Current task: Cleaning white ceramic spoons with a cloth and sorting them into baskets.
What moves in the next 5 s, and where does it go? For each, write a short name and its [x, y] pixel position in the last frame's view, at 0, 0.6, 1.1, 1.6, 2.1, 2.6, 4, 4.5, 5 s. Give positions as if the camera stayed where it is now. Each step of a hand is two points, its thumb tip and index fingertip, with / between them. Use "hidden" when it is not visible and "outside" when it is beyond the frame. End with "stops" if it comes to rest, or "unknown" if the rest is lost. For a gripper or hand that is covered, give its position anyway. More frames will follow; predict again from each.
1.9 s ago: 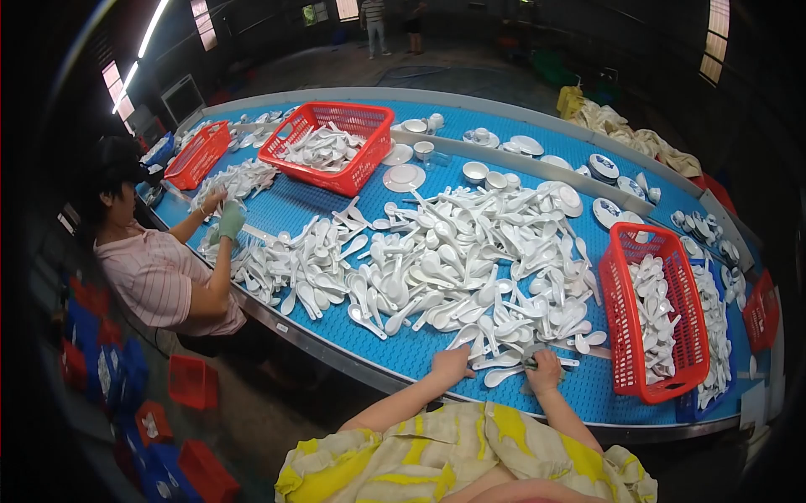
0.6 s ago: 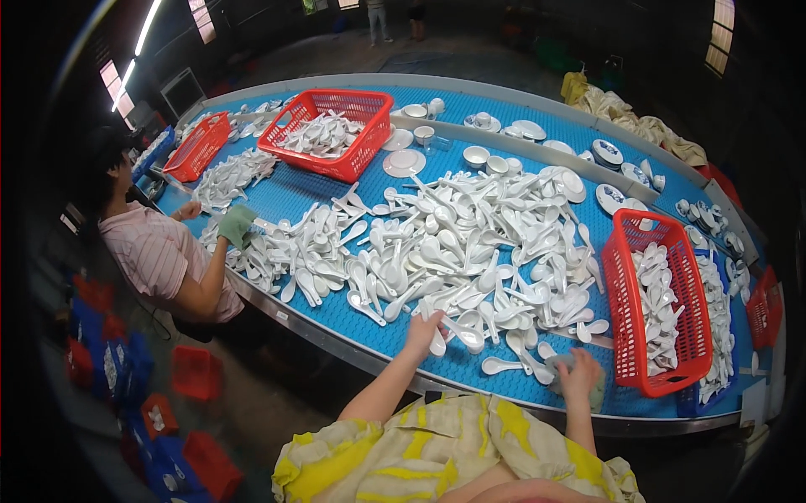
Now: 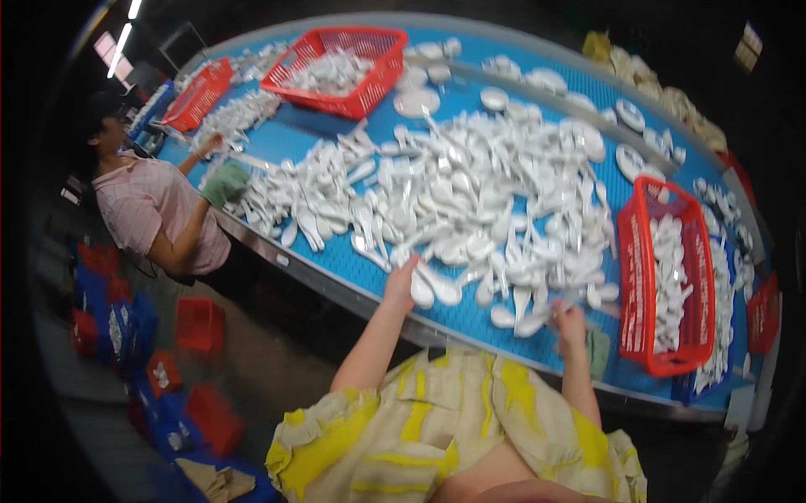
bunch of white ceramic spoons: [428, 284] [434, 292] [457, 274] [425, 284] [431, 278] [449, 273] [480, 294] [528, 296] [674, 302]
bunch of white ceramic spoons: hidden [545, 312] [523, 316] [532, 261] [542, 292] [553, 307] [526, 298] [534, 301] [675, 308]
left hand: [414, 254]/[419, 254] [438, 263]/[441, 270] [454, 289]/[445, 278] [439, 280]/[435, 279] [444, 287]/[438, 282] [448, 290]/[438, 278] [488, 265]/[488, 275] [490, 261]/[494, 259] [458, 287]/[453, 277]
right hand: [553, 303]/[552, 305] [545, 293]/[546, 295] [519, 312]/[528, 297] [535, 262]/[532, 248] [537, 278]/[533, 277] [555, 312]/[563, 298] [528, 284]/[522, 278] [544, 286]/[529, 278] [680, 293]/[691, 302]

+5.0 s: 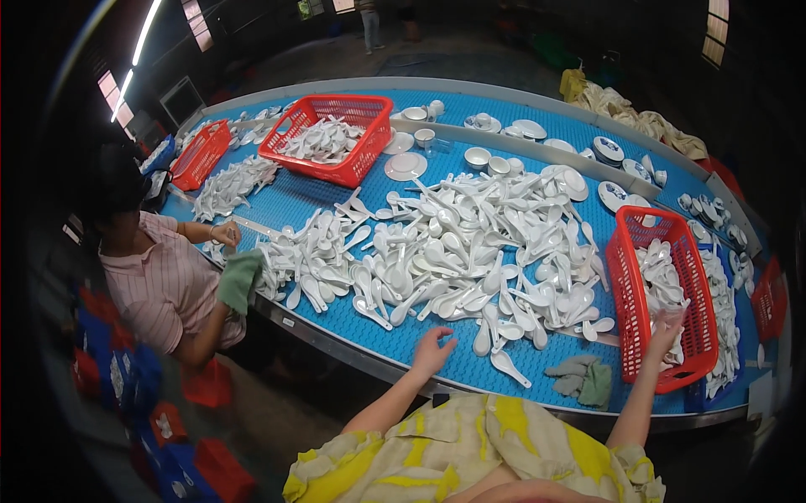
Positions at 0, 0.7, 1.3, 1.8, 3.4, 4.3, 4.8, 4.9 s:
green cleaning cloth: [582, 380] [537, 357] [500, 358] [546, 312] [515, 343] [506, 347] [572, 337] [584, 328]
bunch of white ceramic spoons: hidden hidden hidden hidden [481, 337] [489, 320] [455, 336] [456, 345]
left hand: [455, 341]/[450, 333] [484, 361]/[491, 344] [486, 343]/[483, 325] [483, 344]/[476, 321] [479, 350]/[472, 349] [478, 309]/[491, 309] [453, 304]/[461, 311] [471, 325]/[463, 325]
right hand: [674, 312]/[687, 317] [533, 361]/[534, 347] [507, 371]/[503, 355] [535, 331]/[550, 314] [490, 344]/[495, 322] [472, 337]/[472, 320] [557, 326]/[564, 321] [570, 329]/[580, 321]

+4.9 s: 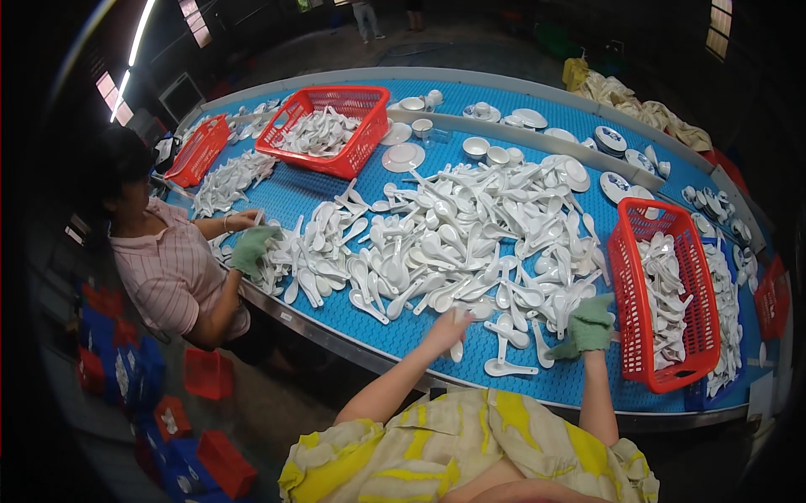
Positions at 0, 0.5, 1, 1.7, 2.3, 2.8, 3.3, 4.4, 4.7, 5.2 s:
green cleaning cloth: [588, 326] [568, 344] [592, 354] [559, 352] [549, 341] [529, 351] [616, 342] [585, 356] [617, 374] [618, 383]
bunch of white ceramic spoons: [458, 337] [483, 330] [482, 333] [492, 335] [487, 335] [484, 347] [456, 338] [500, 363] [495, 359] [501, 356]
left hand: [474, 317]/[466, 318] [497, 341]/[483, 325] [495, 325]/[489, 326] [498, 343]/[487, 332] [497, 337]/[492, 332] [490, 320]/[490, 322] [475, 333]/[468, 333] [500, 370]/[499, 351] [494, 363]/[495, 351] [509, 352]/[505, 345]
right hand: [574, 326]/[585, 318] [558, 331]/[562, 319] [581, 343]/[583, 330] [549, 341]/[556, 333] [540, 336]/[536, 328] [511, 344]/[510, 336] [620, 327]/[625, 327] [580, 355]/[584, 340] [600, 376]/[603, 357] [553, 384]/[558, 353]

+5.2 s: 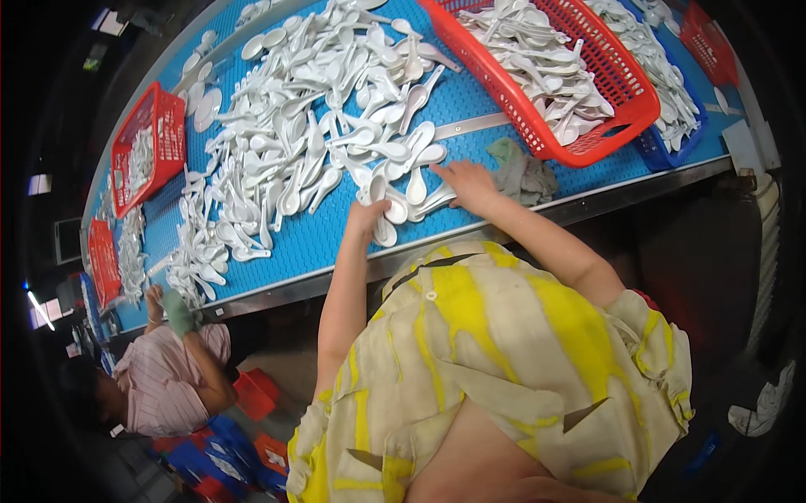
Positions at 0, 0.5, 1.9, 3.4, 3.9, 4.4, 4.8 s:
green cleaning cloth: [523, 174] [523, 174] [418, 146] [396, 194] [357, 200] [381, 159] [341, 142]
bunch of white ceramic spoons: [384, 210] [411, 202] hidden hidden hidden hidden hidden
small bunch of white ceramic spoons: [437, 196] [450, 168] hidden hidden hidden hidden hidden
white ceramic spoon: hidden hidden hidden [309, 253] [295, 260] stops
left hand: [387, 203]/[383, 197] [401, 179]/[404, 173] [382, 166]/[380, 149] [305, 242]/[316, 242] [329, 210]/[317, 208] [319, 213]/[318, 211] [296, 213]/[303, 212]
right hand: [456, 204]/[438, 172] [445, 185]/[438, 163] [440, 173]/[422, 151] [414, 206]/[400, 199] [377, 210]/[369, 199] [401, 173]/[392, 151] [365, 158]/[358, 132]

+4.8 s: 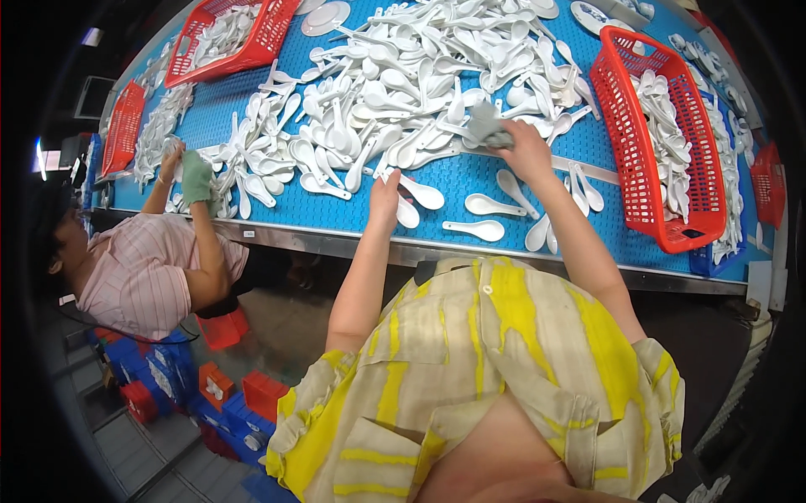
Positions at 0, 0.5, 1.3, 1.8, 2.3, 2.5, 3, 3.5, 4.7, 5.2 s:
green cleaning cloth: [486, 127] [510, 191] [482, 165] [497, 209] [611, 169] [573, 126] [574, 166] [525, 171] [623, 244] [623, 244]
bunch of white ceramic spoons: [412, 199] [403, 218] [414, 208] [464, 195] [448, 158] [492, 145] [473, 182] [447, 193] [449, 191] [513, 191]
bunch of white ceramic spoons: hidden hidden hidden hidden hidden hidden hidden hidden [601, 192] [592, 221]
left hand: [398, 171]/[402, 172] [384, 192]/[392, 193] [396, 183]/[399, 184] [456, 167]/[457, 169] [465, 149]/[449, 151] [504, 156]/[479, 150] [480, 168]/[476, 172] [436, 160]/[448, 171] [469, 172]/[462, 171] [507, 212]/[503, 189]
right hand: [498, 154]/[503, 128] [517, 201]/[520, 177] [492, 176]/[486, 158] [497, 198]/[498, 180] [608, 160]/[615, 151] [560, 138]/[576, 121] [564, 170]/[572, 156] [495, 187]/[490, 169] [600, 187]/[604, 179] [594, 212]/[596, 206]

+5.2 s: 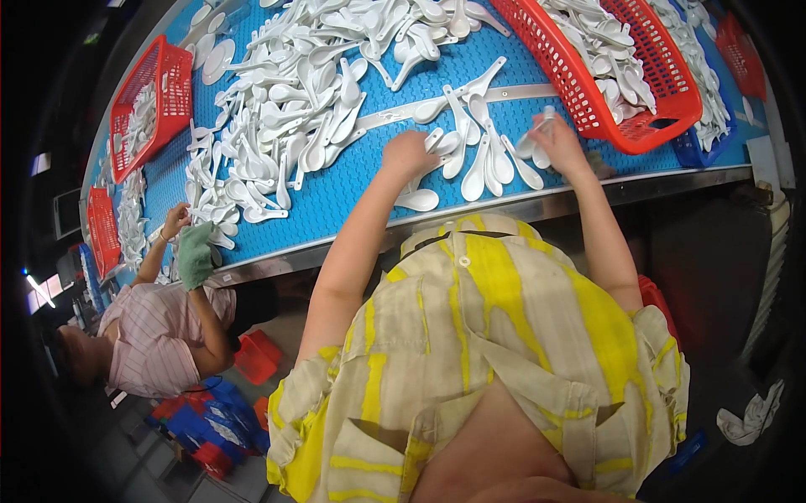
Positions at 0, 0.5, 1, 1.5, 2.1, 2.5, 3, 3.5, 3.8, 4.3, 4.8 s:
green cleaning cloth: [589, 163] [589, 163] [589, 163] [589, 163] [589, 163] [589, 163] [589, 163] [589, 163] [545, 149] [517, 99] [479, 136]
bunch of white ceramic spoons: [438, 143] [423, 157] [350, 189] [420, 189] [404, 177] [427, 134] outside hidden hidden hidden hidden
bunch of white ceramic spoons: [535, 143] [507, 167] [615, 96] hidden hidden hidden hidden hidden hidden hidden hidden
bunch of white ceramic spoons: [479, 153] [479, 153] [479, 153] [467, 151] [463, 143] [633, 42] hidden hidden hidden hidden hidden
white ceramic spoon: hidden hidden hidden hidden [494, 177] [494, 177] [475, 171] [625, 53] hidden hidden hidden
white ceramic spoon: [484, 80] [484, 80] [484, 80] [484, 80] [484, 80] [484, 80] [484, 80] [484, 80] [484, 80] [484, 80] [470, 119]
white ceramic spoon: hidden hidden hidden hidden hidden hidden hidden hidden hidden [434, 49] [374, 146]
left hand: [438, 166]/[428, 145] [426, 166]/[414, 151] [343, 163]/[345, 158] [408, 212]/[410, 183] [398, 202]/[394, 181] [438, 114]/[436, 113] outside [440, 122]/[429, 103] [421, 97]/[403, 96] [434, 61]/[404, 46] [379, 135]/[384, 139]
right hand: [533, 133]/[535, 125] [506, 165]/[514, 141] [599, 73]/[597, 63] [460, 151]/[491, 96] [463, 129]/[468, 108] [638, 34]/[658, 31] [481, 179]/[482, 160] [612, 72]/[625, 56] [551, 161]/[550, 133] [516, 102]/[518, 82] [459, 166]/[459, 142]

